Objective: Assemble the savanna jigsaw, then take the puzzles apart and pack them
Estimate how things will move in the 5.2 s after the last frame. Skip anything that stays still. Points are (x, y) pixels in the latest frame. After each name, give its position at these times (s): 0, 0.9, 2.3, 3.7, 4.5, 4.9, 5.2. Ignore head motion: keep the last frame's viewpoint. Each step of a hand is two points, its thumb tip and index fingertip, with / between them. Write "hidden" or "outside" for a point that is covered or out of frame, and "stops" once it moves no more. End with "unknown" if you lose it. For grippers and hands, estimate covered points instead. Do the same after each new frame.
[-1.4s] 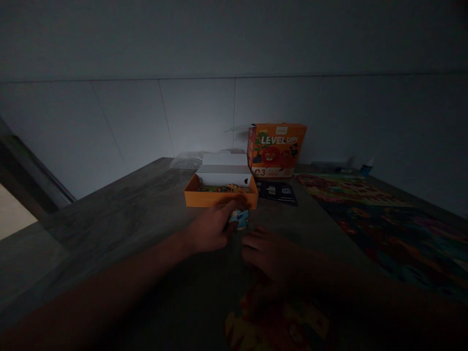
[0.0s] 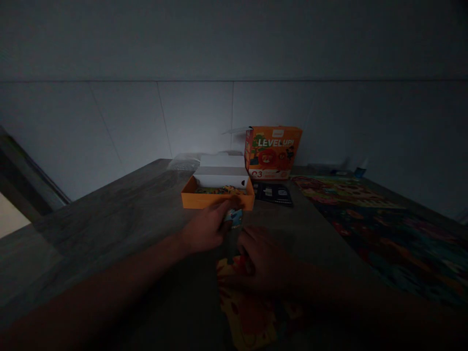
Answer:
stack of jigsaw pieces: (234, 217) (234, 215) (227, 208) (239, 222) (233, 218) stops
orange lion jigsaw section: (252, 302) (251, 259) (243, 264) (243, 264) (240, 263) stops
left hand: (227, 224)/(239, 209) (238, 222)/(241, 214) (233, 212)/(233, 205) (240, 232)/(248, 214) (231, 220)/(237, 207) (230, 222)/(236, 211) (228, 223)/(236, 213)
right hand: (222, 284)/(243, 258) (246, 233)/(251, 235) (256, 223)/(250, 217) (247, 231)/(246, 217) (237, 283)/(243, 254) stops

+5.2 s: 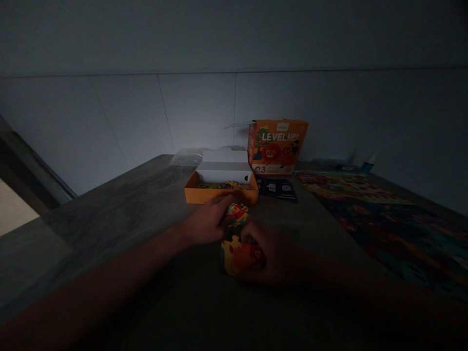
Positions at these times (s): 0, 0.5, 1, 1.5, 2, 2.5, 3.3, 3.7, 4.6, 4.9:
orange lion jigsaw section: (244, 255) (249, 232) (251, 225) (253, 224) hidden hidden hidden hidden hidden hidden
left hand: (232, 218)/(239, 207) (240, 223)/(244, 217) (231, 219)/(242, 210) (234, 213)/(242, 209) (237, 227)/(246, 212) (227, 227)/(245, 205) (235, 225)/(246, 202) (233, 231)/(244, 203) (243, 229)/(239, 215) (241, 219)/(237, 216)
right hand: (241, 278)/(245, 246) (247, 238)/(247, 225) (261, 223)/(251, 217) (265, 218)/(253, 218) (256, 255)/(271, 236) (286, 270)/(284, 253) (255, 220)/(251, 211) (244, 230)/(248, 212) (248, 226)/(250, 217) (248, 222)/(251, 216)

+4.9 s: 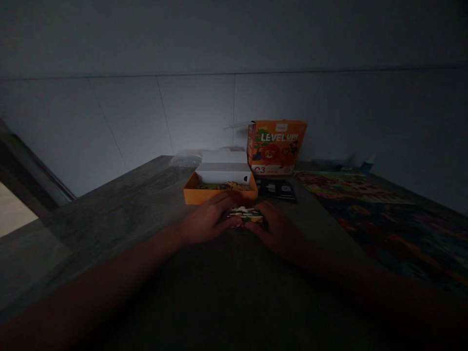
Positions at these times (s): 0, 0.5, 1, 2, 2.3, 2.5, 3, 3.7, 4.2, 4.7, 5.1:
small orange flip-lid puzzle box: (221, 188) (221, 188) (221, 188) (221, 188) (221, 188) (221, 188) (223, 191) (231, 212) (230, 215) stops
stack of jigsaw pieces: (244, 216) (245, 217) (244, 217) (243, 214) (219, 183) (211, 179) hidden hidden hidden hidden hidden
left hand: (240, 220)/(236, 217) (239, 219)/(249, 205) (239, 221)/(248, 204) (240, 223)/(247, 206) (219, 183)/(216, 182) (207, 175)/(208, 177) (207, 186)/(207, 183) (231, 213)/(221, 219) (227, 203)/(222, 211) (203, 188)/(202, 194) (196, 190)/(198, 186)
right hand: (247, 222)/(250, 216) (248, 222)/(248, 210) (250, 218)/(245, 201) (251, 219)/(250, 201) (253, 219)/(251, 201) (254, 220)/(251, 203) (254, 220)/(250, 209) (266, 202)/(264, 193) (268, 213)/(262, 184) (272, 216)/(263, 185) (271, 215)/(267, 181)

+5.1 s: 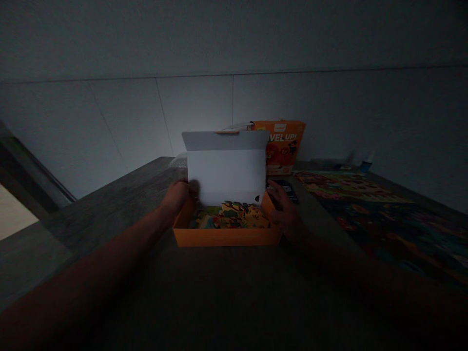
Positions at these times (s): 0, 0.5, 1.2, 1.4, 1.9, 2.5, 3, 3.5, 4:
small orange flip-lid puzzle box: (228, 216) (228, 212) (230, 220) (226, 217) (221, 210) (224, 207) (225, 204) (214, 205) (183, 197)
right hand: (270, 215)/(265, 181) (273, 203)/(264, 192) (268, 203)/(260, 193) (266, 202)/(258, 190) (257, 204)/(250, 191) (247, 233)/(250, 193) (247, 228)/(251, 191) (246, 237)/(244, 194) (245, 236)/(239, 214)

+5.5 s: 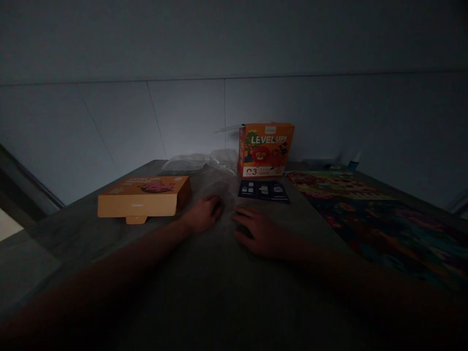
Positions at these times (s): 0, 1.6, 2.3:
dark blue forest jigsaw: (380, 239) hidden (275, 283)
left hand: (220, 205)/(222, 200) (228, 178)/(225, 174) (239, 180)/(228, 174)

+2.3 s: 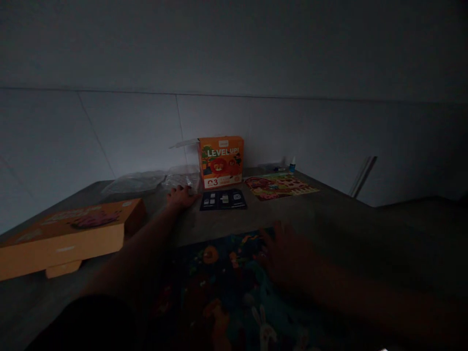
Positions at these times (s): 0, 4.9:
dark blue forest jigsaw: (230, 292) (225, 247)

